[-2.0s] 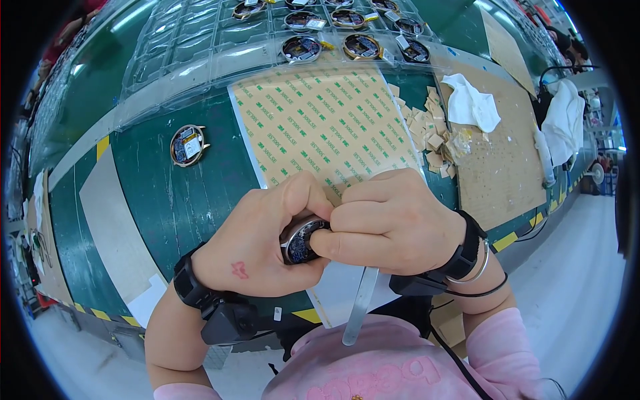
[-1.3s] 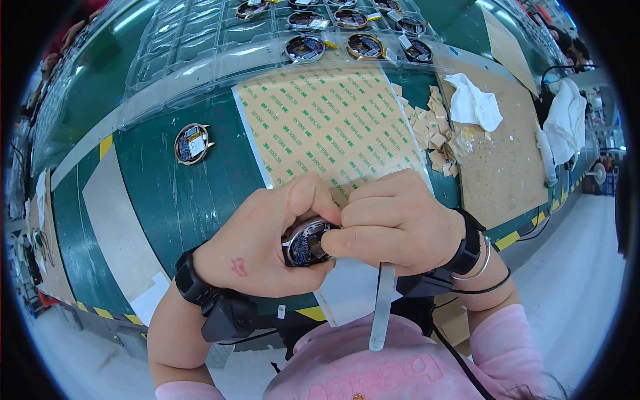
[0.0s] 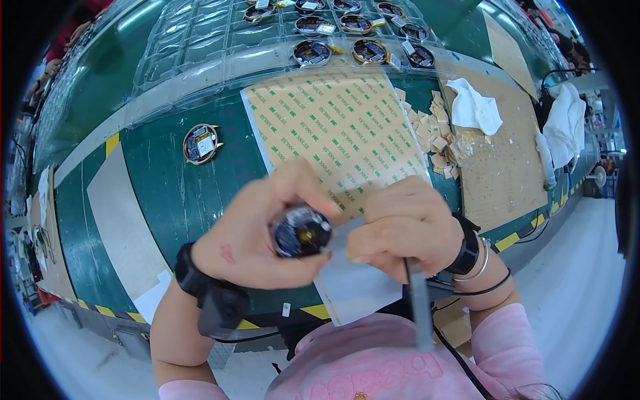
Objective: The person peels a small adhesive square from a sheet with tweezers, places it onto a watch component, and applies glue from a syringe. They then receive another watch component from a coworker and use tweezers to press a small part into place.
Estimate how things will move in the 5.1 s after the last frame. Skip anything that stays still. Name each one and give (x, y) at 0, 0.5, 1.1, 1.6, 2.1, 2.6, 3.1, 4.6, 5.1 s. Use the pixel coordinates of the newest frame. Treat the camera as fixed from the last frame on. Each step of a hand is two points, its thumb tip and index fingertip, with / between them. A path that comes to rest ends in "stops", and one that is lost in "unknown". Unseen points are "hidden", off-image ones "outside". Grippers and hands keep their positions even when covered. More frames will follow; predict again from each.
round open watch case with circuit board: (301, 232) (314, 201) (314, 204) (310, 198) (316, 196) (314, 191) (319, 190) stops
metal tweezers: (419, 298) (487, 167) (492, 179) (474, 147) (532, 189) (451, 209) (439, 185) (443, 192) (413, 186)
small tan adhesive square: hidden hidden hidden hidden hidden hidden (373, 194) (375, 217) (326, 196)
left hand: (322, 263)/(327, 210) (334, 232)/(343, 178) (315, 202)/(341, 180) (310, 201)/(336, 172) (311, 206)/(342, 167) (314, 201)/(339, 166) (321, 196)/(339, 168) (326, 212)/(337, 162) (328, 216)/(338, 166)
right hand: (360, 247)/(355, 248) (420, 154)/(425, 156) (470, 175)/(473, 179) (469, 139)/(481, 139) (529, 164)/(494, 167) (435, 209)/(434, 203) (405, 186)/(409, 185) (416, 196)/(414, 192) (365, 191)/(369, 183)

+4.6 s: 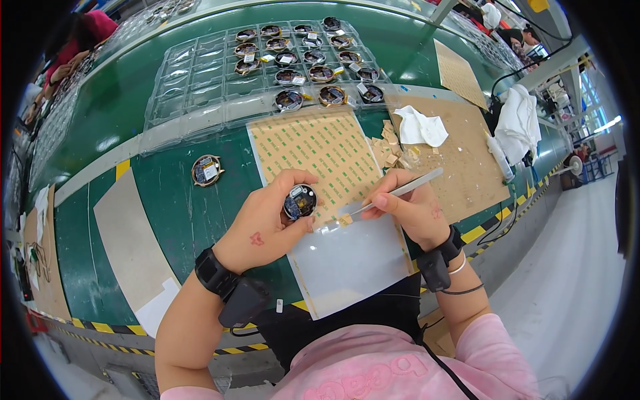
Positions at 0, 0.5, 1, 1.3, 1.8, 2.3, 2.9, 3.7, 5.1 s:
metal tweezers: (396, 193) (370, 190) (367, 204) (359, 227) (361, 219) (364, 207) (362, 215) (363, 215) (364, 210)
small tan adhesive square: (345, 220) (305, 206) (303, 204) (299, 203) (299, 201) (299, 202) (298, 200) (299, 200) (302, 212)
left hand: (306, 221)/(312, 181) (308, 224)/(313, 184) (306, 219)/(312, 187) (296, 204)/(307, 188) (299, 205)/(308, 185) (297, 204)/(308, 184) (297, 201)/(306, 182) (299, 203)/(308, 182) (294, 216)/(315, 201)
right hand: (374, 198)/(374, 198) (334, 198)/(336, 193) (327, 209)/(331, 199) (326, 219)/(331, 207) (327, 214)/(332, 205) stops

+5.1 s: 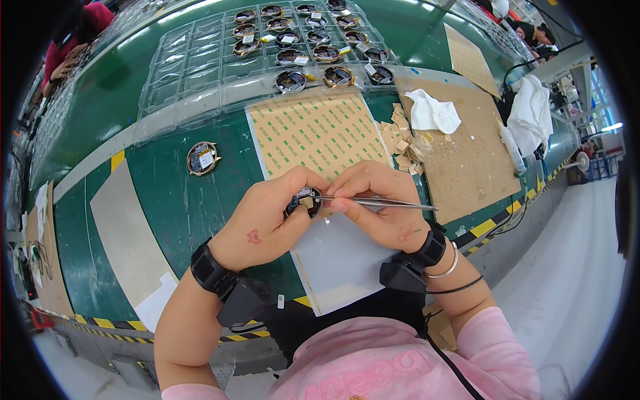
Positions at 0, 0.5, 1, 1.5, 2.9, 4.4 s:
round open watch case with circuit board: (304, 203) (304, 203) (303, 202) (303, 201) (304, 208) (308, 190)
metal tweezers: (375, 202) (377, 197) (379, 199) (385, 201) (377, 198) (376, 215)
small tan adhesive square: (307, 202) (307, 203) (307, 204) hidden (307, 211) (313, 187)
left hand: (299, 207)/(322, 190) (297, 209)/(321, 190) (297, 207)/(322, 187) (304, 202)/(319, 187) (316, 226)/(318, 191) (319, 212)/(318, 162)

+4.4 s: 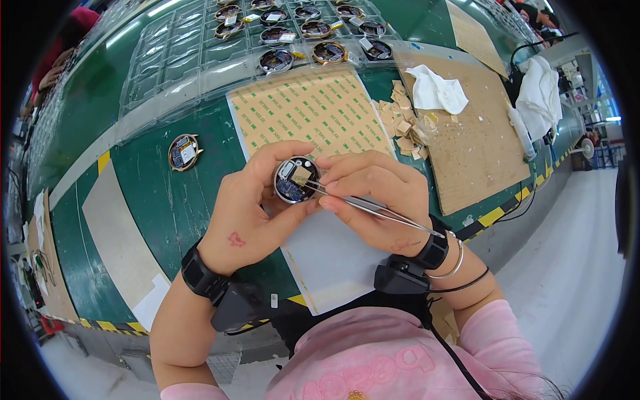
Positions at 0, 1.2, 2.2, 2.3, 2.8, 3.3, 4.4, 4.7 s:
metal tweezers: (372, 208) (370, 222) (368, 227) (368, 227) (368, 228) (367, 229) (371, 218) (373, 213)
left hand: (309, 204)/(306, 148) (309, 202)/(293, 155) (309, 203)/(290, 155) (308, 205)/(291, 156) stops
right hand: (326, 200)/(335, 189) (323, 212)/(331, 200) (323, 213)/(330, 203) (323, 213)/(330, 203) (322, 214)/(329, 203) (323, 212)/(330, 204) (325, 208)/(334, 197) (326, 211)/(336, 197)

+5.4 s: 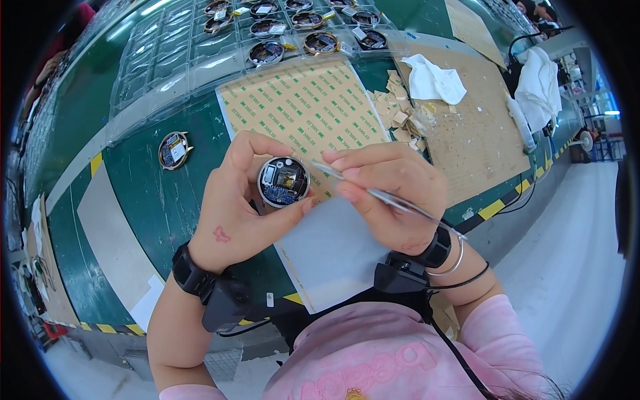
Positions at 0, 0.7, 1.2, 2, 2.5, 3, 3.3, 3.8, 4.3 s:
round open watch case with circuit board: (283, 181) (278, 192) (264, 191) (212, 134) (225, 153) (290, 148) (255, 157) (214, 159) (126, 127)
metal tweezers: (388, 198) (466, 169) (487, 162) (326, 142) (331, 159) (320, 156) (333, 152) (316, 159) (307, 166)
small tan adhesive square: (319, 166) (419, 131) hidden hidden hidden hidden hidden hidden hidden
left hand: (305, 201)/(285, 153) (306, 194)/(288, 150) (299, 196)/(286, 136) (239, 137)/(254, 97) (284, 180)/(261, 105) (284, 178)/(263, 125) (284, 174)/(266, 125) (271, 155)/(240, 117) (245, 128)/(213, 86)
right hand: (339, 189)/(352, 180) (430, 153)/(442, 144) (462, 145)/(463, 138) (316, 149)/(304, 135) (308, 154)/(300, 147) (305, 158)/(300, 142) (314, 150)/(313, 143) (309, 165)/(303, 153) (304, 169)/(296, 158)

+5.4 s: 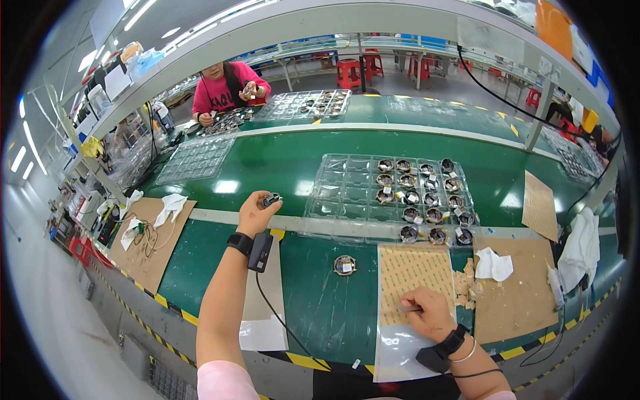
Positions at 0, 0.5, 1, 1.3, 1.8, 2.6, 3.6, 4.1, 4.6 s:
round open watch case with circuit board: (271, 200) (278, 170) (283, 160) (283, 160) (283, 160) (283, 160) (283, 160) (283, 160) hidden
metal tweezers: (411, 309) (413, 311) (413, 309) (416, 308) (414, 309) (412, 310) (399, 305) (383, 309) (397, 314)
pair of round watch cases: hidden hidden (262, 150) (262, 152) (263, 152) (255, 154) (250, 167) (314, 241) (373, 274)
left hand: (279, 203)/(268, 194) (288, 176)/(278, 169) (269, 155)/(262, 161) (254, 150)/(253, 160) (265, 153)/(267, 157) (254, 155)/(252, 160) (254, 162)/(250, 163) (321, 240)/(317, 236) (380, 274)/(375, 269)
right hand: (413, 307)/(406, 301) (413, 311)/(407, 306) (410, 311)/(406, 301) (411, 311)/(407, 302) (413, 311)/(409, 303) (413, 312)/(405, 303) (404, 307)/(401, 300) (392, 309)/(396, 302) (411, 318)/(410, 311)

